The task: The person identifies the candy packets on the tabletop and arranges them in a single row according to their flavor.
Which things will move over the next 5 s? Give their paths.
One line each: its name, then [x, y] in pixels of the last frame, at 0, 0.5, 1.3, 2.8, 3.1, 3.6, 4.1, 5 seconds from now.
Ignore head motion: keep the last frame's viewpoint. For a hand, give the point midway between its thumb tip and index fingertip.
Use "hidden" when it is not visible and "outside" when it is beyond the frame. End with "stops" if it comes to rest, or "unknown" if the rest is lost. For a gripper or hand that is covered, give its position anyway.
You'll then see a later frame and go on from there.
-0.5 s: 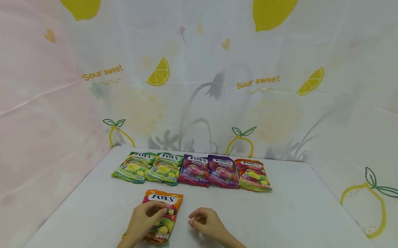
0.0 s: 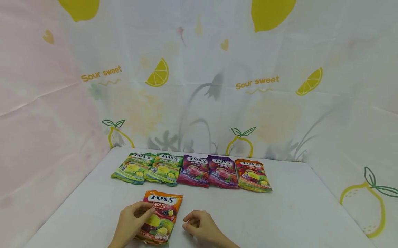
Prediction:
orange Fox's Fruits candy packet: [156, 217] [156, 217] [156, 217] [175, 212] [185, 208] [197, 205] [208, 202] [228, 196]
left hand: [150, 208] [141, 210] [137, 223] [157, 226] [167, 222] [181, 219] [192, 214] [212, 206]
right hand: [179, 225] [175, 229] [167, 231] [187, 223] [196, 220] [209, 217] [219, 211] [240, 207]

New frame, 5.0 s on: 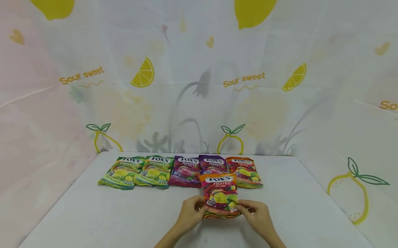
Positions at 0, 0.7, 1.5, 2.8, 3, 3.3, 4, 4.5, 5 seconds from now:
orange Fox's Fruits candy packet: [220, 196] [235, 190] [247, 181] [263, 176] [268, 175] [270, 174] [275, 175] stops
left hand: [205, 207] [220, 199] [232, 188] [250, 183] [255, 183] [259, 182] [268, 188] [266, 189] [267, 193]
right hand: [233, 206] [247, 199] [260, 189] [277, 180] [283, 180] [286, 179] [290, 180] stops

